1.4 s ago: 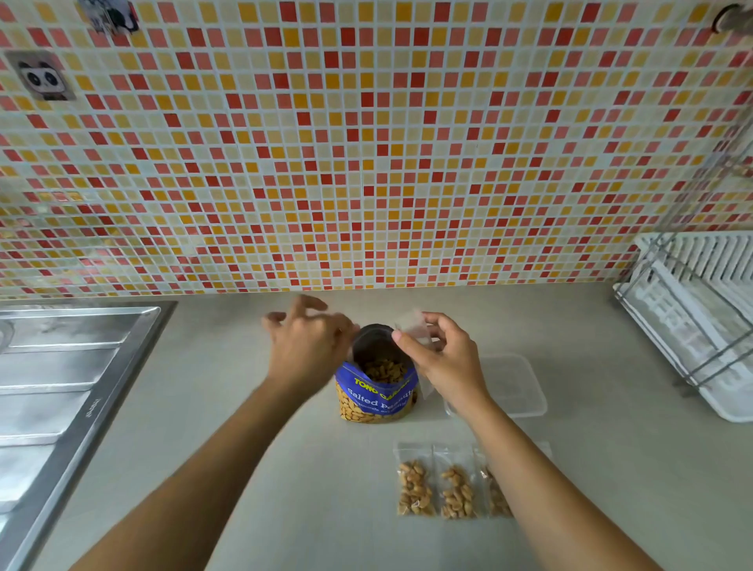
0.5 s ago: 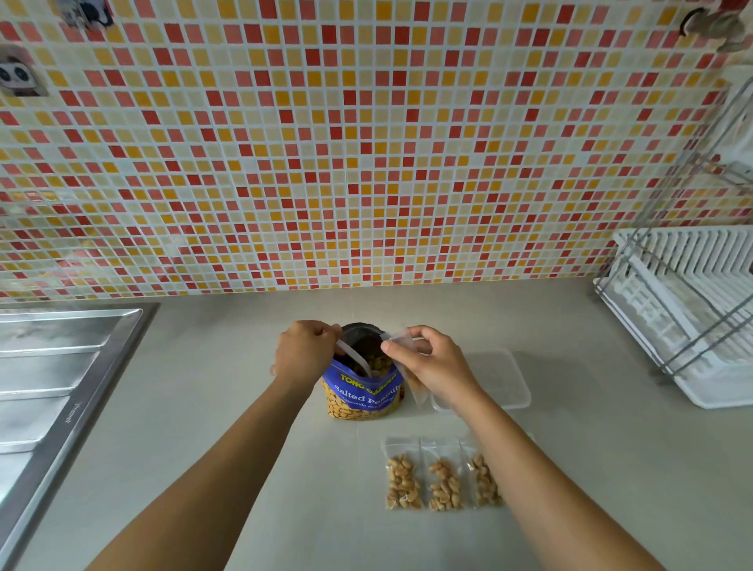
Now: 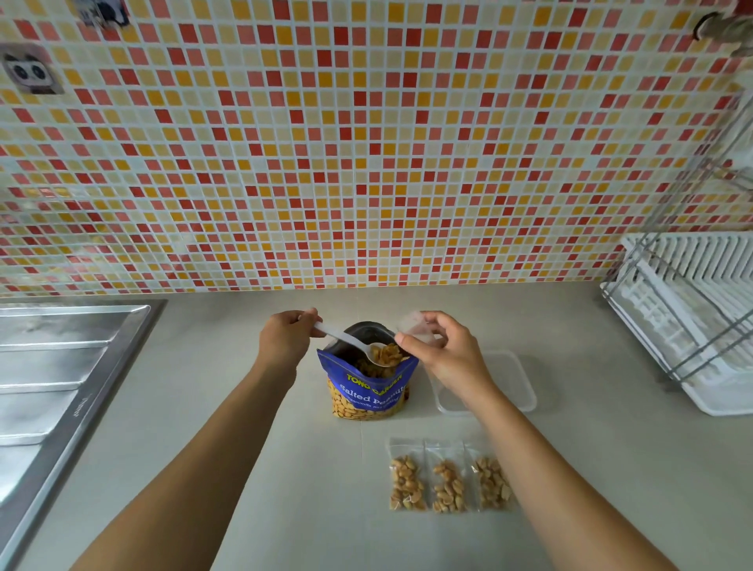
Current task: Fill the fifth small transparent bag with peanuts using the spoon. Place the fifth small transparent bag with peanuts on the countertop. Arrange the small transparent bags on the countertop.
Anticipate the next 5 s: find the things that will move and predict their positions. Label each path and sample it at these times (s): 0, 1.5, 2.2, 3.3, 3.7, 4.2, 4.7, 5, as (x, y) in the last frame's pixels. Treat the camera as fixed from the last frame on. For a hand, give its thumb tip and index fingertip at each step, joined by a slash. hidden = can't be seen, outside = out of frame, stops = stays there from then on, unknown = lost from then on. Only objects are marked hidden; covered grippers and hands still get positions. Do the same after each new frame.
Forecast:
white plastic spoon: (356, 343) (327, 347) stops
small clear bag of peanuts: (416, 337) (394, 343) (373, 455) (387, 479) (366, 479) stops
small clear bag of peanuts: (532, 459) (532, 459) (532, 459) (532, 459) (531, 466) (530, 476) (553, 475) (566, 462)
left hand: (310, 307)/(321, 319) (326, 321)/(319, 310) (370, 475)/(367, 463) (382, 465)/(374, 446) (486, 461)/(481, 445) (506, 460)/(508, 435) (553, 455)/(547, 450) (566, 441)/(566, 436)
right hand: (397, 333)/(415, 315) (378, 312)/(400, 317) (384, 423)/(386, 421) (409, 444)/(410, 439) (524, 453)/(519, 448) (538, 460)/(532, 443) (565, 454)/(572, 452) (574, 434)/(581, 433)

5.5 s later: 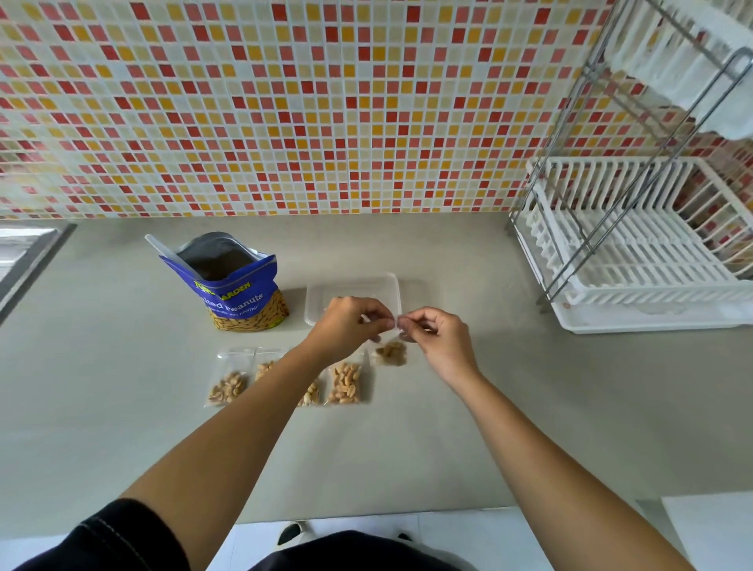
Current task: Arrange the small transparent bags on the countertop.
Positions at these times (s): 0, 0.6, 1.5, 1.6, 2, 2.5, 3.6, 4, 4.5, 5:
small clear bag of peanuts: (345, 377) (345, 377) (345, 377) (345, 377) (345, 377) (346, 380) (350, 309) (361, 304) (353, 351) (358, 383)
small clear bag of peanuts: (391, 345) (399, 321) (392, 374) (391, 376) (385, 382) stops
left hand: (392, 323)/(392, 323) (385, 298)/(384, 298) (379, 383)/(373, 372) (377, 380)/(373, 371) (336, 352)/(335, 342) (327, 364)/(332, 352) (350, 281)/(348, 280) (346, 280)/(343, 279) (346, 361)/(345, 352) (340, 370)/(329, 363)
right hand: (398, 320)/(400, 322) (412, 303)/(411, 306) (402, 350)/(403, 351) (401, 354)/(403, 352) (369, 350)/(367, 339) (370, 359)/(364, 356) (365, 287)/(369, 288) (373, 285)/(376, 284) (369, 329)/(367, 325) (368, 359)/(372, 342)

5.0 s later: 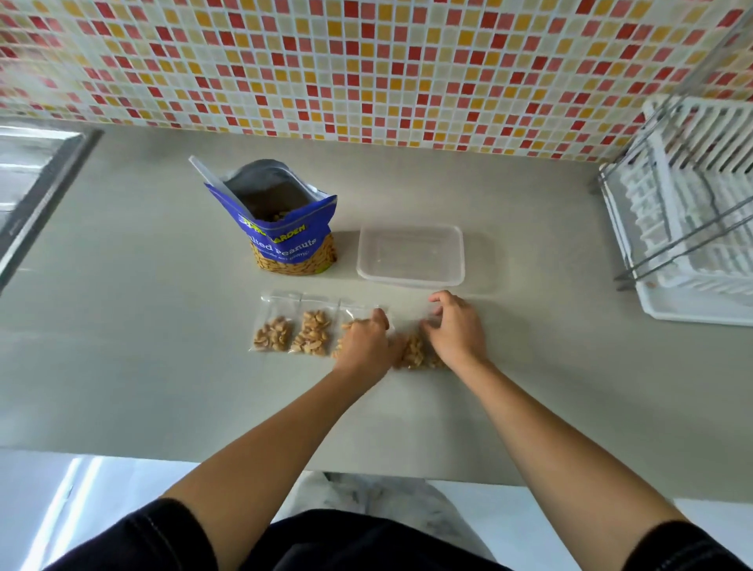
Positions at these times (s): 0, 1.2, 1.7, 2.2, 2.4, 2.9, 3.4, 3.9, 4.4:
small clear bag of peanuts: (349, 328) (361, 304) (389, 294) (396, 296) (397, 297) (373, 329) (367, 344) (359, 350) (359, 350)
left hand: (393, 331)/(380, 321) (358, 294)/(364, 285) (393, 258)/(394, 258) (372, 257)/(371, 257) (370, 257)/(366, 255) (366, 329)/(356, 317) (340, 315)/(334, 306) (308, 299)/(316, 291) (323, 301)/(332, 295)
right hand: (422, 321)/(427, 302) (382, 300)/(385, 299) (400, 270)/(398, 270) (407, 269)/(406, 272) (406, 269)/(405, 272) (393, 299)/(393, 299) (380, 312)/(381, 298) (350, 306)/(343, 291) (344, 312)/(343, 306)

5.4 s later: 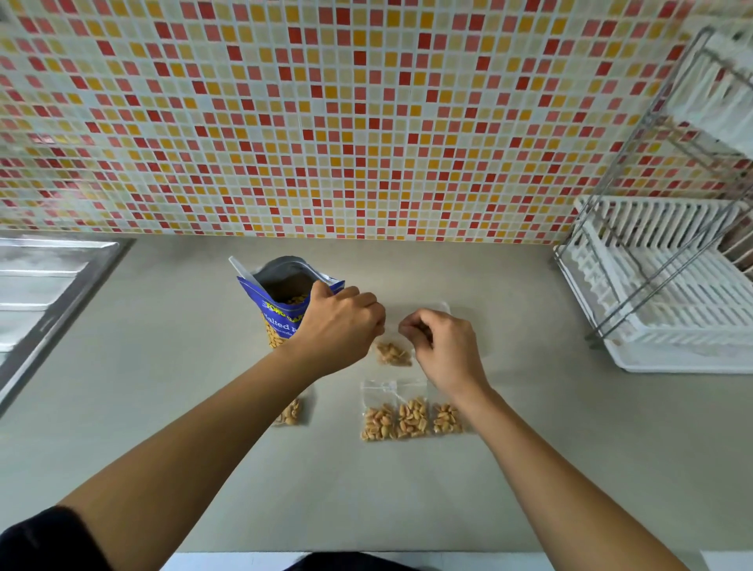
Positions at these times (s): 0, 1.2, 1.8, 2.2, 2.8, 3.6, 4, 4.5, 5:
small clear bag of peanuts: (289, 410) (289, 410) (285, 399) (284, 383) (306, 357) (312, 367) (317, 359) (310, 381) (309, 411)
small clear bag of peanuts: (393, 347) (347, 416) stops
left hand: (375, 319)/(369, 321) (314, 400)/(309, 388) (276, 378)/(274, 366) (283, 377)/(285, 374) (314, 332)/(313, 323) (309, 340)/(304, 338) (306, 339)/(301, 335) (304, 370)/(298, 372) (300, 407)/(293, 400)
right hand: (406, 326)/(402, 327) (357, 389)/(351, 372) (305, 379)/(311, 374) (307, 369)/(309, 365) (320, 335)/(319, 331) (324, 340)/(322, 340) (332, 332)/(331, 334) (330, 357)/(332, 359) (328, 377)/(330, 378)

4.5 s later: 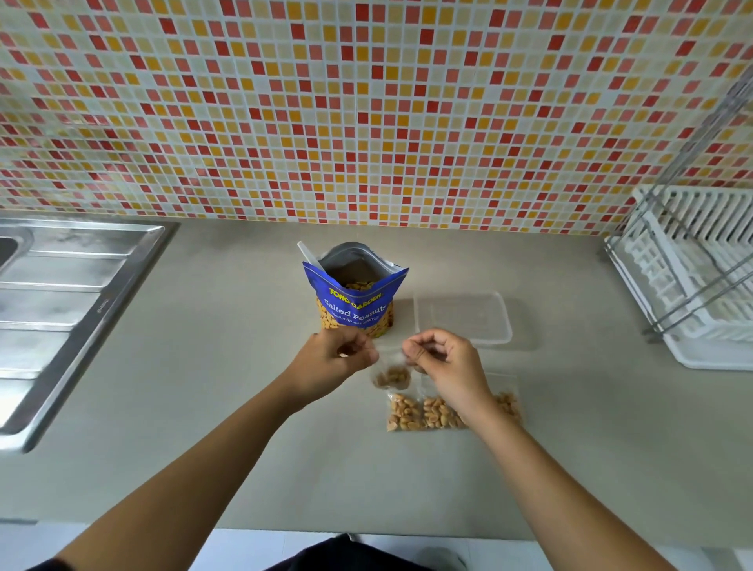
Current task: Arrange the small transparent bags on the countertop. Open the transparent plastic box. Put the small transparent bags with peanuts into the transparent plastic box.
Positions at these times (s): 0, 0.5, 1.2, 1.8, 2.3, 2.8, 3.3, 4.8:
small clear bag of peanuts: (392, 369) (375, 399) (367, 392) stops
clear plastic box lid: (462, 319) (462, 319) (462, 319) (462, 317) (469, 317) (525, 286) (541, 327) (542, 332)
left hand: (379, 357)/(373, 359) (362, 394)/(354, 386) (403, 356)/(393, 334) (425, 323)/(420, 330) (432, 316)/(419, 311) (456, 275)/(450, 285) (410, 325)/(408, 310) (456, 401)/(463, 391)
right hand: (402, 345)/(406, 347) (387, 365)/(389, 365) (436, 347)/(439, 348) (494, 327)/(508, 319) (506, 321)/(517, 312) (559, 311)/(571, 284) (556, 354)/(574, 336) (490, 392)/(490, 393)

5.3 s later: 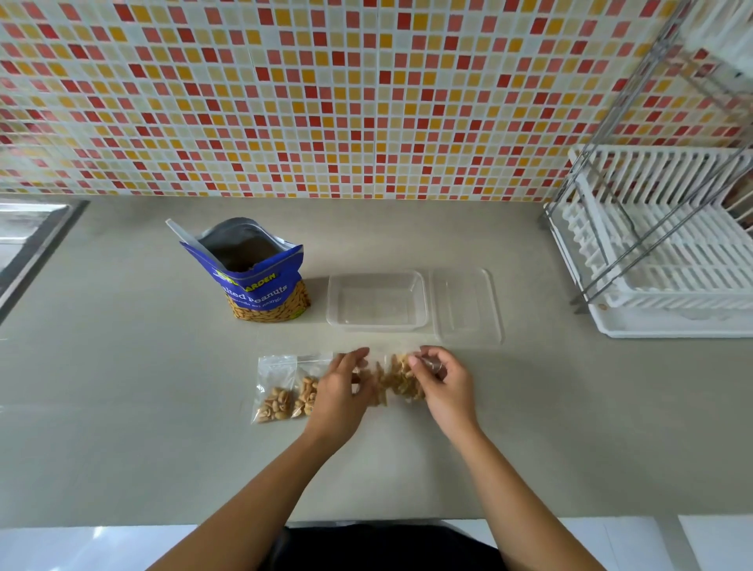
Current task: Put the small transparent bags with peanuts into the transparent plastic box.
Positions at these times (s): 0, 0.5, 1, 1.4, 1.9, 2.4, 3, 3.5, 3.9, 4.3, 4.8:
small clear bag of peanuts: (274, 392) (274, 392) (274, 392) (274, 392) (274, 392) (283, 395) (295, 398) (348, 306) (357, 301) (355, 315) (358, 320)
small clear bag of peanuts: (309, 389) (309, 389) (309, 389) (309, 389) (309, 389) (309, 389) (324, 387) (388, 304) (385, 299) (385, 314) (394, 320)
small clear bag of peanuts: (372, 383) (353, 297) (357, 305) (360, 305) (357, 304) (353, 310) (353, 310) hidden hidden hidden hidden
small clear bag of peanuts: (404, 373) (385, 295) (382, 307) (383, 307) (383, 309) (380, 307) (380, 307) hidden hidden hidden hidden
small clear bag of peanuts: (424, 370) (400, 293) (398, 301) (401, 299) (402, 303) (404, 307) (404, 307) hidden hidden hidden hidden
left hand: (368, 370)/(364, 339) (348, 295)/(348, 264) (354, 309)/(355, 286) (356, 313)/(364, 296) (361, 313)/(367, 294) (303, 360)/(306, 337) (294, 405)/(295, 376) (336, 310)/(340, 280) (353, 310)/(364, 283) (358, 338)/(358, 329) (343, 324)/(337, 295)
right hand: (412, 354)/(415, 350) (396, 280)/(398, 274) (395, 299)/(399, 282) (399, 309)/(382, 290) (399, 312)/(383, 295) (341, 364)/(334, 348) (329, 407)/(321, 381) (404, 320)/(393, 293) (395, 315)/(388, 295) (397, 327)/(382, 294) (449, 311)/(459, 274)

